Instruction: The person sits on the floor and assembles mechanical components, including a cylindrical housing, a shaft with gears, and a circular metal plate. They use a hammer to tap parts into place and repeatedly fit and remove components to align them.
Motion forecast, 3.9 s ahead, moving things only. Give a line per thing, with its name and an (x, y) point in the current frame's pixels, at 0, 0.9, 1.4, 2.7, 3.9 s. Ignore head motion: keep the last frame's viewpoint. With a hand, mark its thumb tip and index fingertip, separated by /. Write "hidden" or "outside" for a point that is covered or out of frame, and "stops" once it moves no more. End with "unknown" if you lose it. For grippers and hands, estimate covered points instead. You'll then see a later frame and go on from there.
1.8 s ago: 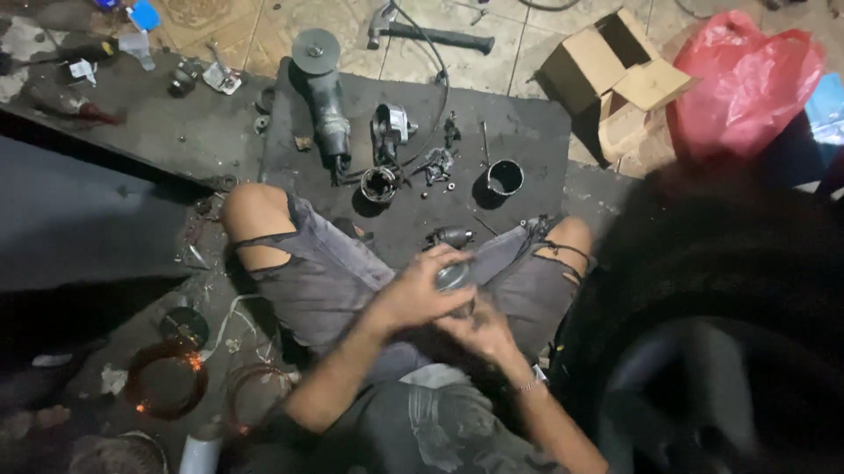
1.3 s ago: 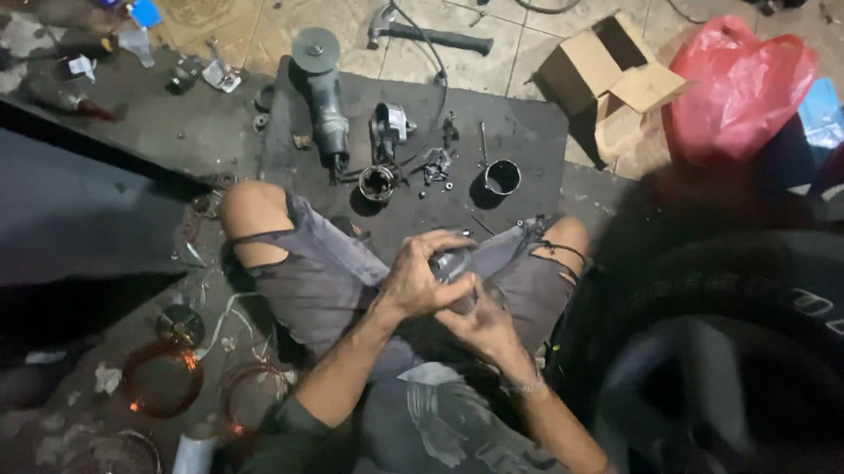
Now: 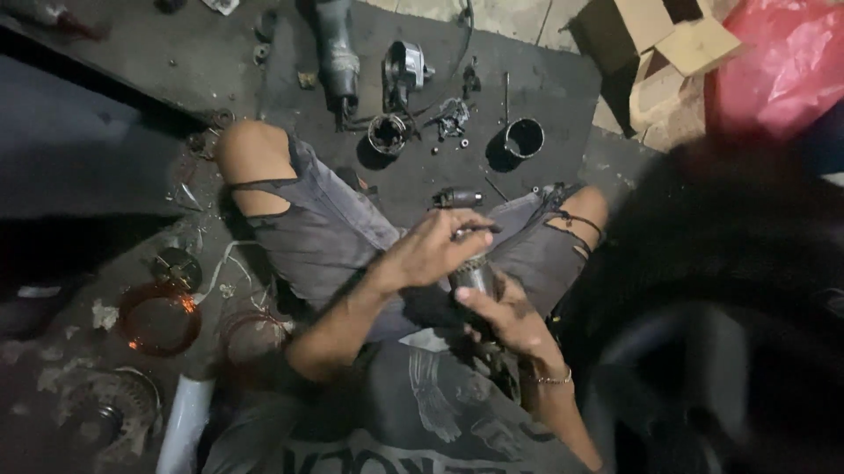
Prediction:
motor armature with geared shaft: (475, 291) (472, 314) (465, 316) (461, 281) (469, 293)
round metal end cap: (468, 238) (473, 273) (468, 273) (446, 220) (456, 247)
left hand: (488, 243)/(490, 240) (466, 289)/(518, 266) (457, 291)/(508, 270) (450, 183)/(466, 193) (462, 272)/(483, 242)
right hand: (457, 286)/(463, 279) (501, 295)/(452, 299) (485, 301)/(445, 312) (432, 290)/(450, 271) (456, 289)/(455, 283)

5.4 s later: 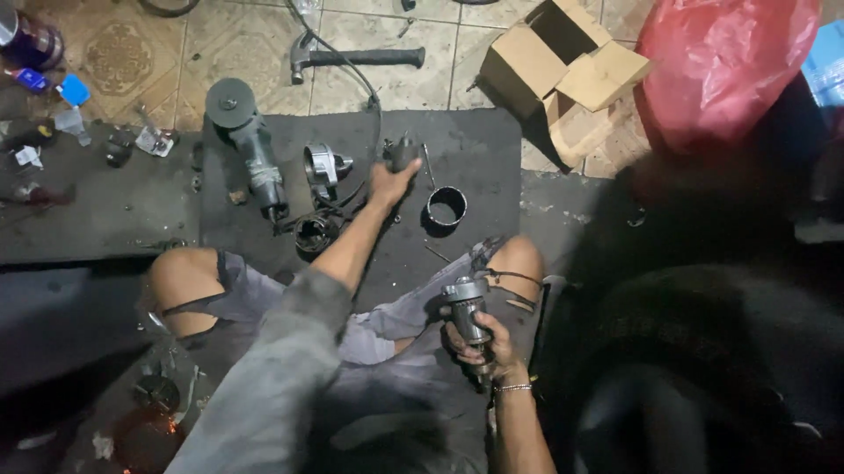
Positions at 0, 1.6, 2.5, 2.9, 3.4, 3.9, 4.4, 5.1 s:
motor armature with geared shaft: (471, 329) (355, 361) (378, 375) (372, 389) (381, 389) (374, 389) (373, 389) (364, 387)
round metal end cap: (464, 290) (381, 352) (391, 391) (403, 393) (402, 402) (391, 406) (397, 408) (372, 413)
small dark cylindrical solenoid: (402, 154) (418, 126) stops
left hand: (416, 160)/(389, 165) (364, 388)/(361, 333) (371, 387)/(376, 358) (375, 415)/(387, 383) (375, 409)/(384, 378) (372, 414)/(379, 382) (368, 413)/(392, 374) (368, 414)/(379, 378)
right hand: (475, 305)/(456, 334) (396, 396)/(407, 347) (379, 429)/(410, 348) (392, 431)/(421, 357) (400, 435)/(408, 367) (391, 434)/(389, 375) (388, 446)/(405, 371) (380, 433)/(365, 378)

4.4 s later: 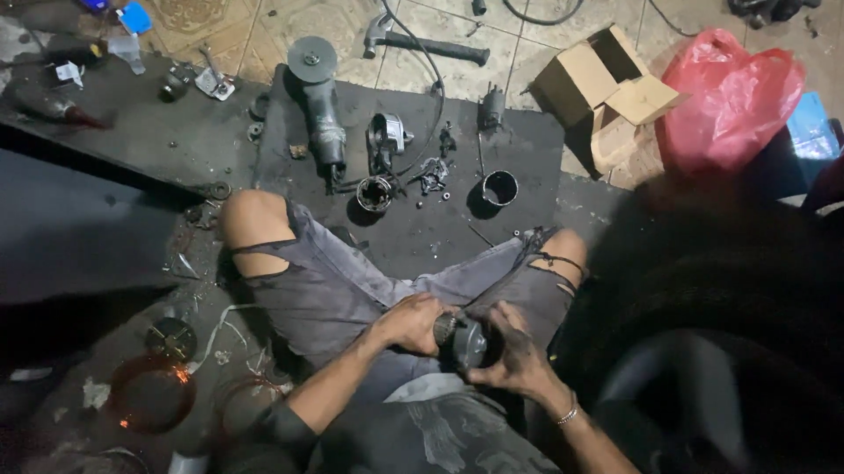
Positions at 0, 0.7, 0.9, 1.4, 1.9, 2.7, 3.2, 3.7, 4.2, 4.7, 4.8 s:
motor armature with geared shaft: (440, 330) (432, 328) (433, 325) (431, 326) (431, 329) (432, 323) (429, 321) (435, 299) (436, 323) (439, 331) (438, 330)
round metal end cap: (472, 344) (458, 341) (457, 340) (451, 336) (452, 338) (452, 326) (451, 323) (460, 293) (460, 331) (462, 343) (461, 341)
left hand: (437, 350)/(457, 320) (437, 351)/(444, 322) (438, 351)/(450, 319) (436, 348)/(435, 324) (434, 348)/(433, 325) (436, 336)/(440, 312) (432, 333)/(438, 308) (440, 319)/(454, 276) (441, 339)/(463, 295) (442, 348)/(461, 312) (441, 347)/(444, 327)
right hand: (464, 375)/(480, 312) (463, 360)/(454, 308) (464, 362)/(454, 311) (458, 364)/(447, 307) (448, 360)/(450, 305) (439, 298)/(463, 320) (443, 328)/(456, 298) (443, 316)/(462, 275) (451, 353)/(454, 301) (470, 368)/(466, 315) (470, 371)/(464, 320)

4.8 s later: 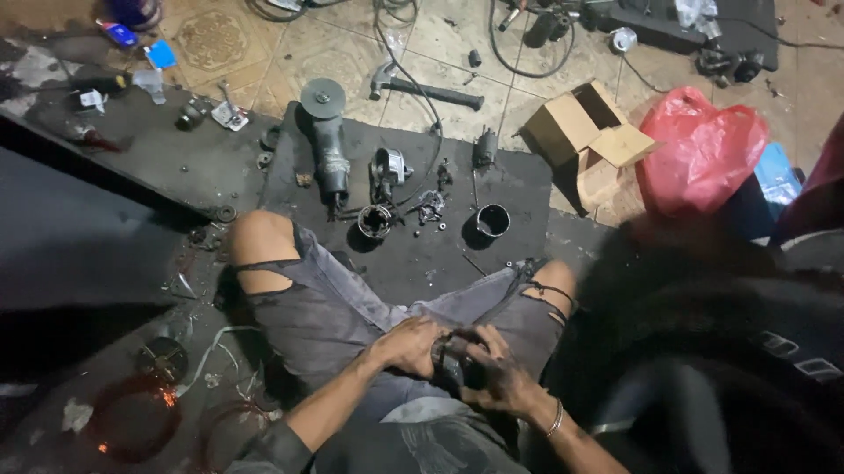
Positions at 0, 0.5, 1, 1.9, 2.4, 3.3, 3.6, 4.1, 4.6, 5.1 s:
round metal end cap: (456, 363) (471, 354) (453, 358) (449, 356) (479, 353) (449, 352) (450, 358) (456, 354) (450, 337) hidden
left hand: (437, 369)/(440, 349) (432, 371)/(443, 348) (430, 366)/(443, 345) (437, 370)/(439, 347) (431, 369)/(438, 345) (436, 371)/(429, 345) (434, 365)/(436, 344) (437, 368)/(442, 344) (430, 351)/(432, 341) (427, 353)/(422, 340)
right hand: (465, 395)/(459, 342) (459, 364)/(474, 344) (453, 383)/(443, 331) (447, 386)/(448, 326) (476, 381)/(487, 326) (443, 380)/(445, 327) (449, 324)/(461, 336) (451, 384)/(456, 326) (352, 348)/(362, 333) unknown

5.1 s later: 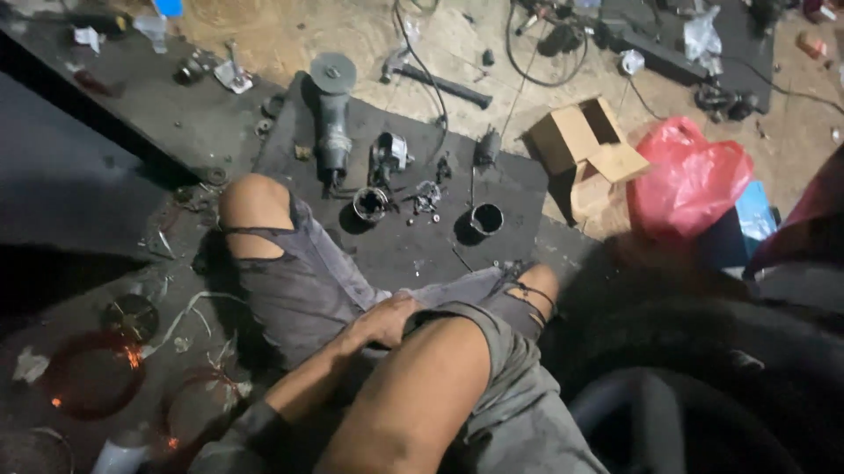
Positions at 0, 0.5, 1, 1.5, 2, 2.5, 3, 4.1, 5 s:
round metal end cap: hidden hidden hidden (453, 326) (451, 334) (453, 335) (448, 331) stops
left hand: (424, 339)/(420, 325) (420, 343)/(420, 330) (484, 312)/(471, 289) (427, 343)/(428, 325) (430, 351)/(433, 325) (425, 350)/(429, 324) (428, 349)/(434, 324) (426, 342)/(426, 328) (430, 350)/(429, 326)

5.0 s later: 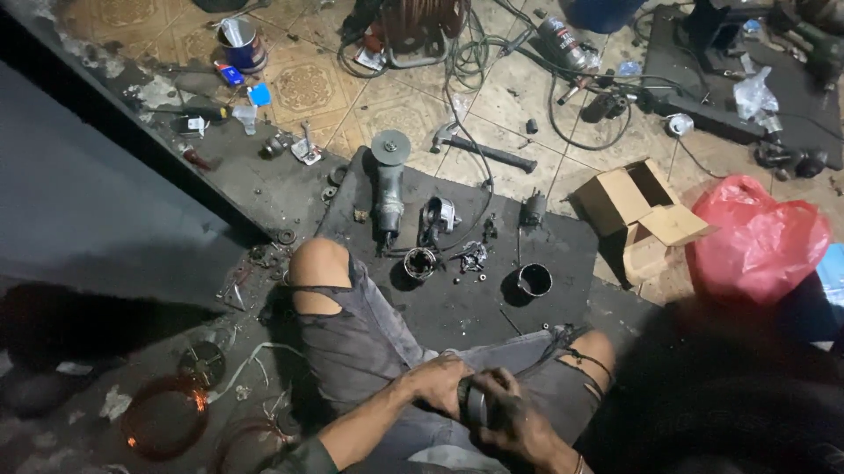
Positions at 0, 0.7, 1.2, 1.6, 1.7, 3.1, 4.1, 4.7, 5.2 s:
motor armature with geared shaft: (460, 392) (464, 391) (462, 393) (464, 393) (464, 390) (459, 384) (462, 393) (463, 372) (479, 365)
round metal end cap: (480, 403) (488, 394) (481, 401) (489, 406) (488, 398) (484, 384) (483, 404) (502, 370) (513, 361)
left hand: (466, 418)/(465, 392) (465, 414)/(462, 395) (464, 419)/(462, 394) (459, 416)/(464, 393) (461, 417)/(462, 393) (465, 409)/(474, 375) (467, 415)/(464, 394) (470, 393)/(470, 361) (488, 389)/(482, 347)
right hand: (475, 434)/(472, 375) (472, 404)/(486, 378) (483, 437)/(475, 383) (473, 420)/(496, 378) (471, 424)/(489, 371) (472, 404)/(486, 367) (485, 427)/(480, 375) (526, 368)/(517, 362) (519, 348)/(504, 346)

